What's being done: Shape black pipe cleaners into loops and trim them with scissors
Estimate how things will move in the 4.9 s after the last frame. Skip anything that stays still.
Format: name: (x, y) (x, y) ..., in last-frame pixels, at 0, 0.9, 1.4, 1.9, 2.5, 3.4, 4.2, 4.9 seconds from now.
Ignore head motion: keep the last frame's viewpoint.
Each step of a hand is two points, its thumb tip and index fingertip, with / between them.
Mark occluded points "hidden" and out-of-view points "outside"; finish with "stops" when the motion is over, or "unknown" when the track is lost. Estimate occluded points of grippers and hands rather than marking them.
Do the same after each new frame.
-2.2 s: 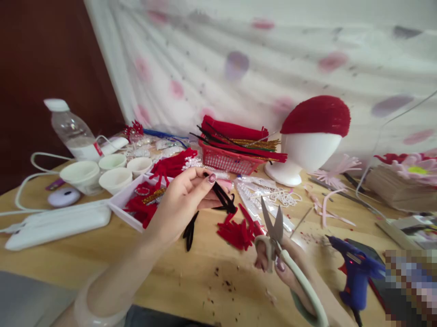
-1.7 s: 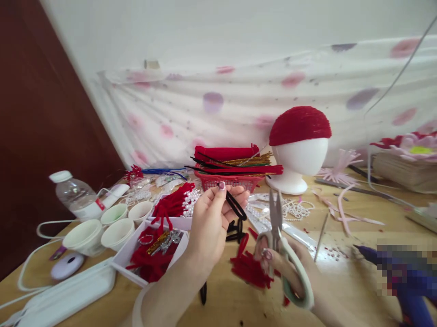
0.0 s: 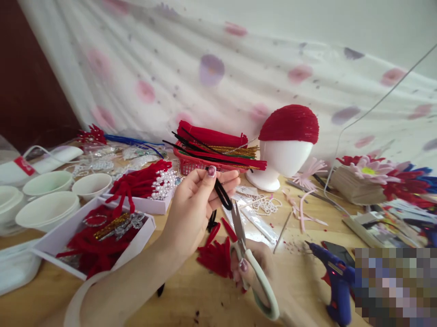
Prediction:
scissors with pale handles: (243, 250) (241, 251) (242, 251) (242, 249) (239, 258) (239, 254) stops
right hand: (237, 264)/(240, 276) (234, 264)/(236, 279) (236, 266)/(242, 277) (235, 262)/(239, 273) (236, 280)/(239, 284) (234, 273)/(242, 281) (233, 275)/(243, 279) (234, 278)/(241, 282)

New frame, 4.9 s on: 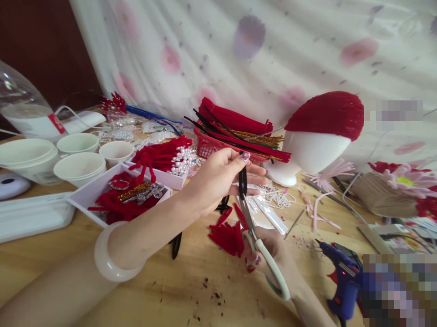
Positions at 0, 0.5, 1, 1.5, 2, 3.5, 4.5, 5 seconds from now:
scissors with pale handles: (254, 236) (254, 236) (255, 236) (254, 239) (257, 236) (269, 231) (266, 233) (263, 230)
black pipe cleaner loop: (243, 179) (243, 179) (242, 179) (241, 177) (247, 177) (254, 178) stops
right hand: (253, 258)/(252, 262) (251, 258)/(254, 260) (252, 258)/(255, 260) (247, 258)/(255, 261) (254, 256)/(255, 260) (269, 243)/(254, 251) (260, 251)/(252, 253) (252, 245)/(245, 249)

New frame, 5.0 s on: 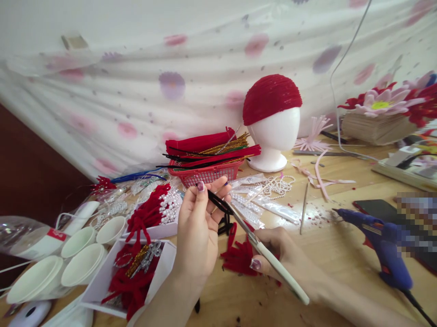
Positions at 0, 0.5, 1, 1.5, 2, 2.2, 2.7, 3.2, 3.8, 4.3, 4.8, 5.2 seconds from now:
scissors with pale handles: (255, 241) (265, 235) (281, 220) (275, 209) (269, 197) (270, 194) (273, 204) (262, 221) (259, 227) (259, 236) stops
black pipe cleaner loop: (218, 202) (213, 200) (224, 214) (188, 269) (182, 284) stops
black pipe cleaner loop: hidden hidden hidden hidden hidden hidden (210, 215) (229, 236) (210, 209) (215, 193) stops
left hand: (205, 183)/(208, 188) (201, 183)/(203, 187) (209, 192)/(205, 197) (189, 242)/(190, 238) (194, 231)/(189, 217) (215, 228)/(210, 214) (222, 215)/(218, 204) (233, 235)/(235, 227) (214, 205)/(217, 203) (216, 185)/(219, 187) stops
right hand: (243, 266)/(250, 268) (253, 249)/(262, 254) (264, 219)/(267, 219) (259, 213)/(266, 217) (256, 200)/(255, 200) (257, 198)/(255, 194) (253, 213)/(260, 216) (242, 237)/(252, 231) (247, 235)/(255, 249) (253, 250)/(262, 259) (249, 248)/(266, 258) (252, 253)/(263, 260)

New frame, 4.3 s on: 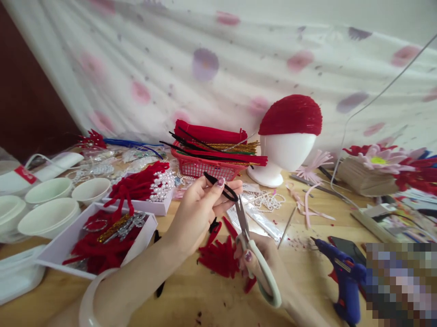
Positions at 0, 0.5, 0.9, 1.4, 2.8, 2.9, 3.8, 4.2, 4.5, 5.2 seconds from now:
scissors with pale handles: (248, 241) (248, 239) (248, 240) (248, 239) (245, 245) (245, 246) (243, 245) stops
left hand: (225, 178)/(228, 182) (227, 178)/(228, 182) (227, 178)/(231, 184) (227, 178)/(228, 183) (224, 180)/(224, 187) stops
right hand: (242, 253)/(242, 262) (236, 249)/(245, 262) (241, 255)/(242, 263) (238, 253)/(246, 262) (239, 266)/(247, 268) (240, 266)/(248, 268) (234, 265)/(247, 268) (238, 265)/(246, 266) (236, 264)/(244, 268) (233, 268)/(245, 267)

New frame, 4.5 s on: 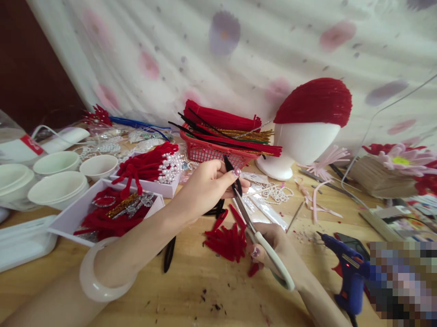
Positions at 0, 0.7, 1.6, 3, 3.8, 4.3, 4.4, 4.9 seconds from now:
scissors with pale handles: (254, 233) (251, 234) (253, 231) (271, 218) (264, 217) (258, 232) (252, 241) (251, 237)
black pipe cleaner loop: (233, 176) (231, 175) (234, 177) (246, 181) (234, 172) (230, 166) (233, 169) (231, 181)
left hand: (240, 172)/(241, 178) (241, 169)/(239, 176) (241, 172)/(246, 176) (253, 176)/(253, 175) (242, 164)/(250, 162) (239, 157)/(241, 161) (244, 160)/(245, 165) (241, 176)/(240, 178)
right hand: (250, 252)/(253, 256) (245, 255)/(253, 255) (251, 249)/(253, 254) (257, 212)/(272, 228) (258, 225)/(259, 236) (253, 246)/(258, 249) (242, 259)/(258, 258) (246, 259)/(252, 258)

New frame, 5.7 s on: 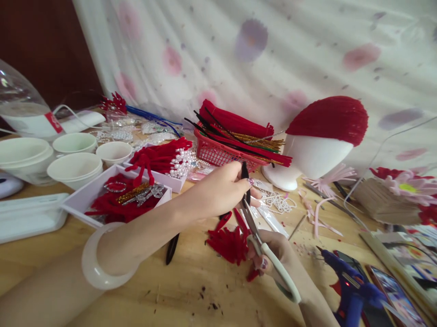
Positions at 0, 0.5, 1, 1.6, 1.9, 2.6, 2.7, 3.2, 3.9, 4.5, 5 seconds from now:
scissors with pale handles: (259, 241) (258, 239) (258, 239) (258, 239) (263, 238) (260, 236) (260, 236) (259, 236) (273, 229) (270, 235) (266, 232)
black pipe cleaner loop: (246, 183) (245, 183) (244, 183) (249, 179) (251, 179) (247, 179) (246, 179) (245, 181) (251, 166) (251, 180) (253, 182)
left hand: (253, 183)/(253, 183) (251, 182)/(250, 183) (246, 181)/(250, 184) (257, 173)/(259, 177) (258, 176)/(260, 180) (254, 177)/(258, 179) (255, 177)/(259, 179) (253, 176)/(256, 178) (257, 160)/(258, 163) (257, 178)/(261, 174) (259, 178)/(263, 176)
right hand: (261, 264)/(256, 263) (258, 263)/(252, 262) (256, 264)/(253, 263) (256, 261)/(255, 260) (261, 258)/(260, 259) (260, 257)/(261, 259) (259, 257)/(261, 259) (252, 256)/(259, 260) (273, 240)/(258, 248) (273, 248)/(261, 254) (264, 244)/(257, 253)

